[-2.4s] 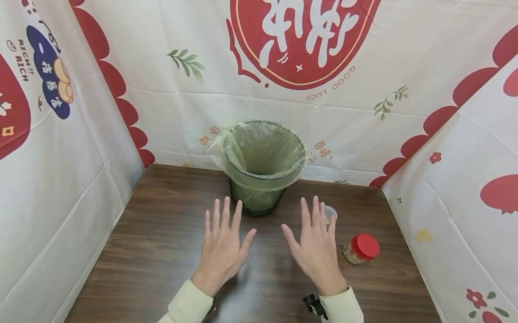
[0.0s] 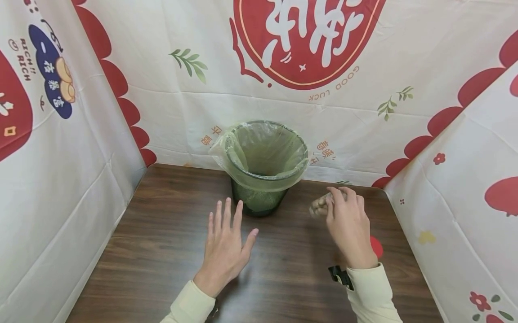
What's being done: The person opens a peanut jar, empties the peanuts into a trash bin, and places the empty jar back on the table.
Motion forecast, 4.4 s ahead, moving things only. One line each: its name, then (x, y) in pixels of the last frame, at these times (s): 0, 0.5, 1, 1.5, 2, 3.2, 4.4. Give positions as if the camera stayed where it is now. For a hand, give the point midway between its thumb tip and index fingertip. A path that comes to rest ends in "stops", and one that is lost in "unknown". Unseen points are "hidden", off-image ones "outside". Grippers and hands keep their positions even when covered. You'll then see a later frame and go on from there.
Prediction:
clear plastic jar: (321, 205) (300, 211) (267, 226) (261, 230) (265, 231) (264, 233) (266, 235)
clear round lid: (330, 198) (312, 206) (277, 223) (273, 228) (278, 229) (280, 233) (281, 236)
peanuts: (319, 207) (300, 211) (266, 227) (257, 230) stops
left hand: (256, 215) (261, 218) (269, 227) (267, 228) stops
right hand: (336, 196) (319, 202) (284, 219) (279, 226) (282, 226) (281, 231) (282, 234)

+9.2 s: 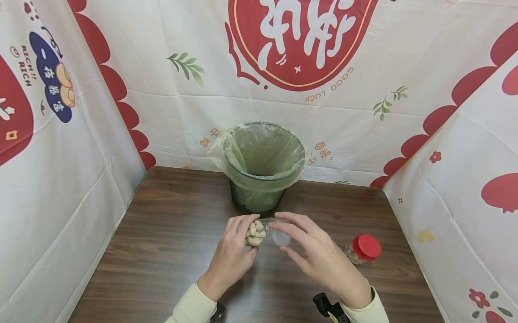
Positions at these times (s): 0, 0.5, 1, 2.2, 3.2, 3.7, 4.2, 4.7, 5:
clear plastic jar: (259, 231) (250, 220) (230, 206) (213, 198) (201, 185) (195, 169) (202, 152) (212, 142) (218, 138)
clear round lid: (280, 235) (299, 220) (325, 193) (321, 225) (319, 229) (324, 230) stops
peanuts: (256, 232) (242, 223) (224, 211) (209, 204) (198, 191) (192, 176) (198, 159) (206, 148) (211, 142)
left hand: (264, 230) (252, 221) (237, 208) (223, 200) (211, 186) (206, 173) (211, 155) (218, 146) (223, 141)
right hand: (284, 237) (302, 221) (330, 194) (332, 222) (329, 214) (331, 173) (318, 144) (306, 137) (307, 144)

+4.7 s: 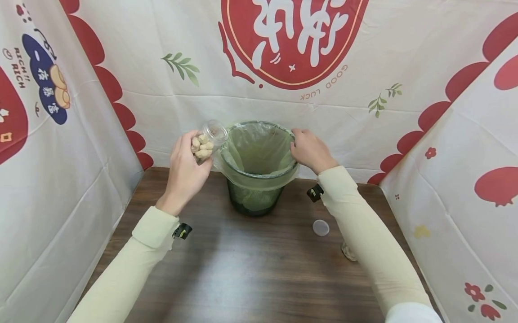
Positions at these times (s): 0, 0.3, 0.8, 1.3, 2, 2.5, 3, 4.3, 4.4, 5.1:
clear plastic jar: (207, 142) (213, 137) (215, 112) (226, 101) (237, 110) (243, 115) (242, 118) (245, 112) (245, 122) (243, 111)
peanuts: (202, 147) (207, 141) (206, 117) (217, 103) (236, 114) (244, 120) (251, 149) hidden hidden hidden
left hand: (214, 145) (218, 140) (216, 118) (222, 102) (234, 105) (239, 103) (240, 109) (244, 106) (244, 112) (241, 107)
right hand: (302, 136) (302, 142) stops

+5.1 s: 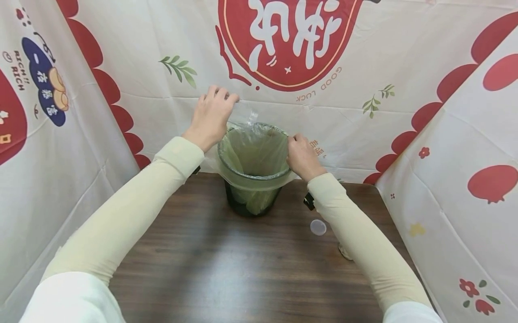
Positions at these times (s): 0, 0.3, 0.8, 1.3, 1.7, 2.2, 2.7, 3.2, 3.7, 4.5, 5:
clear plastic jar: (240, 112) (241, 116) (242, 130) (245, 128) (245, 122) (246, 113) (237, 119) (227, 143) (210, 171) (174, 209) (168, 225)
left hand: (238, 108) (239, 112) (240, 123) (243, 119) (243, 115) (242, 108) (235, 122) (228, 146) (217, 171) (188, 212) (180, 227)
right hand: (299, 147) (299, 146) (299, 145) (298, 144) (297, 139) (298, 132) (303, 142) (310, 159) (313, 185) (328, 219) (324, 226)

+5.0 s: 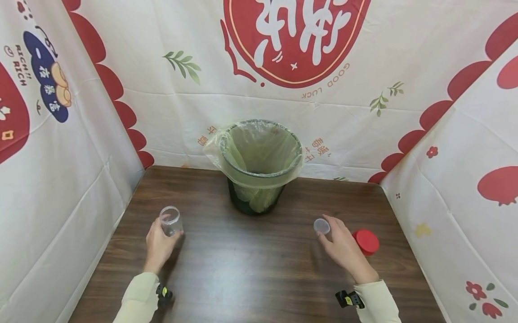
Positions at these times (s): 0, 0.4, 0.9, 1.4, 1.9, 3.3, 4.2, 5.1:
red-lidded jar: (364, 243) (364, 243) (364, 243) (364, 243) (364, 243) (354, 243) (338, 212) (272, 226)
left hand: (183, 225) (179, 229) (178, 226) (175, 199) (194, 188) (216, 196) (216, 193) (246, 213)
right hand: (328, 226) (328, 226) (329, 226) (329, 218) (349, 210) (367, 235) (353, 210) (282, 223)

